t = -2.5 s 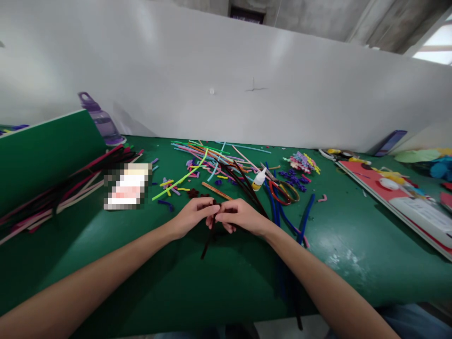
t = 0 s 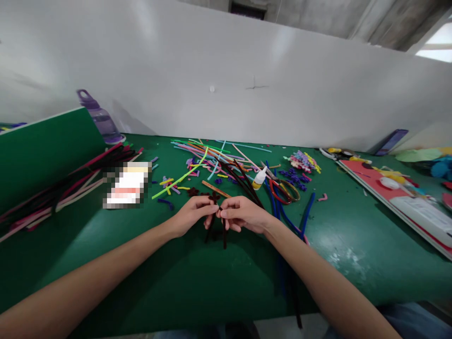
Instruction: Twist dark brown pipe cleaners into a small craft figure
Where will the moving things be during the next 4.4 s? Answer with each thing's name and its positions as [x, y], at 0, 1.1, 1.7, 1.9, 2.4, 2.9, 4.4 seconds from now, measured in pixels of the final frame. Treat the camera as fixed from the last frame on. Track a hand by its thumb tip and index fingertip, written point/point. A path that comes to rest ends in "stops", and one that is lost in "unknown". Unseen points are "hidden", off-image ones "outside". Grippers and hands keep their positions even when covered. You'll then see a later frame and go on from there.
right hand: [221, 214]/[222, 217] [217, 218]/[223, 215] [214, 218]/[223, 216] [213, 218]/[222, 216] [212, 218]/[221, 217] [212, 218]/[219, 218] [211, 221]/[214, 219]

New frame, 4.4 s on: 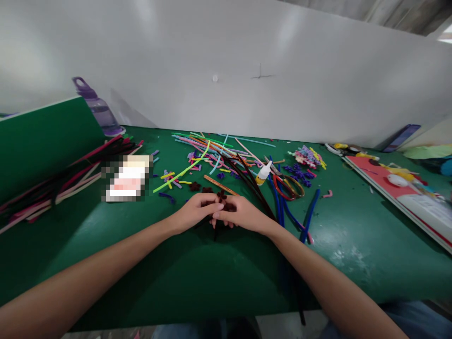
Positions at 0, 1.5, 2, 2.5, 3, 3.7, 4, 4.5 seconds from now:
right hand: [214, 216]/[217, 214] [214, 220]/[216, 219] [214, 221]/[216, 219] [219, 217]/[217, 215] [220, 211]/[231, 217] [223, 211]/[233, 217] [223, 207]/[235, 214] [226, 203]/[224, 211]

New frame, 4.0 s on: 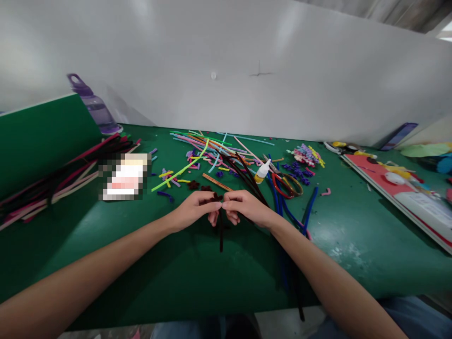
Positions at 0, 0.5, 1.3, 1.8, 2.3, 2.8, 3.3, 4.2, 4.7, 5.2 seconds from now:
dark brown pipe cleaner figure: [220, 208] [219, 204] [220, 202] [219, 198] [219, 197] [218, 197] [218, 199] [219, 202] [220, 205] [220, 205]
left hand: [223, 205]/[216, 215] [220, 200]/[218, 209] [222, 200]/[220, 208] [221, 198]/[219, 206] [216, 190]/[219, 207] [220, 202]/[216, 207] [221, 201]/[216, 210] [222, 204]/[217, 212] [223, 208]/[220, 216] [223, 207]/[222, 215]
right hand: [222, 206]/[234, 212] [225, 201]/[223, 209] [221, 206]/[224, 202] [220, 203]/[224, 200] [222, 199]/[222, 195] [224, 200]/[221, 198] [226, 203]/[222, 202] [224, 206]/[225, 213] stops

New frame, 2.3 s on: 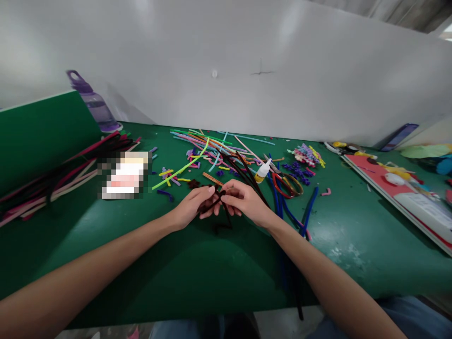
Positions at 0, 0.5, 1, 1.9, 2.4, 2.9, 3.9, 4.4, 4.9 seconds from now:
left hand: [217, 189]/[219, 206] [220, 201]/[216, 206] [222, 200]/[216, 209] [222, 203]/[217, 211] [223, 208]/[220, 215] [223, 206]/[222, 214] [225, 206]/[221, 216] [226, 205]/[219, 212] [225, 207]/[221, 212]
right hand: [222, 198]/[222, 194] [224, 199]/[221, 197] [226, 202]/[222, 201] [224, 205]/[225, 212] [225, 209]/[227, 217] [223, 209]/[225, 215] [223, 209]/[227, 222] [224, 204]/[229, 216] [224, 202]/[230, 216]

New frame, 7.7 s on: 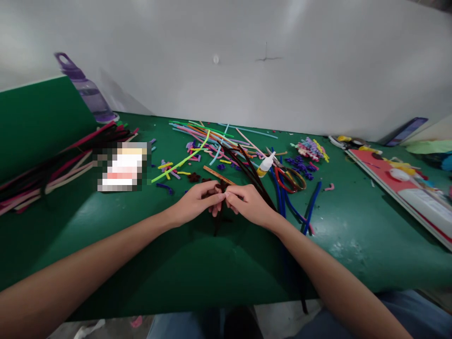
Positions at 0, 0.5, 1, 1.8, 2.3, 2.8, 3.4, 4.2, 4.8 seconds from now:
dark brown pipe cleaner figure: [223, 195] [224, 194] [223, 193] [221, 194] [219, 191] [221, 199] [220, 202] [213, 185] [218, 186]
left hand: [226, 196]/[222, 202] [226, 197]/[223, 202] [226, 197]/[224, 201] [223, 198]/[220, 202] [223, 197]/[220, 201] [225, 205]/[223, 209] [224, 208]/[224, 215] [206, 176]/[215, 190] [219, 187]/[212, 197]
right hand: [228, 194]/[233, 208] [229, 191]/[236, 207] [227, 196]/[232, 207] [226, 194]/[238, 205] [231, 190]/[236, 203] [224, 203]/[237, 209] [224, 210]/[230, 219] [215, 197]/[215, 210] [228, 180]/[223, 206]

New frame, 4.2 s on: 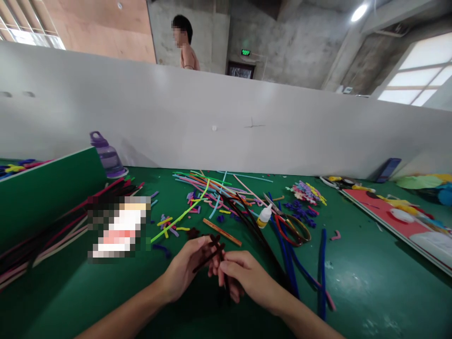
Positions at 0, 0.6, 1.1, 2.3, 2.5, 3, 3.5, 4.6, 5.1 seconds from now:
dark brown pipe cleaner figure: [217, 249] [221, 249] [219, 249] [220, 253] [222, 253] [224, 251] [223, 256] stops
left hand: [209, 238]/[218, 254] [222, 251]/[215, 262] [220, 245]/[213, 256] [222, 250]/[215, 263] [224, 252]/[216, 266] [225, 253]/[221, 270] [226, 260]/[220, 281] [225, 255]/[221, 257] [225, 257]/[222, 261]
right hand: [219, 263]/[219, 281] [232, 242]/[227, 276] [222, 254]/[224, 268] [222, 260]/[225, 276] [228, 258]/[235, 275] [228, 253]/[236, 272] [223, 262]/[227, 275] [225, 252]/[230, 266] [225, 255]/[231, 268]

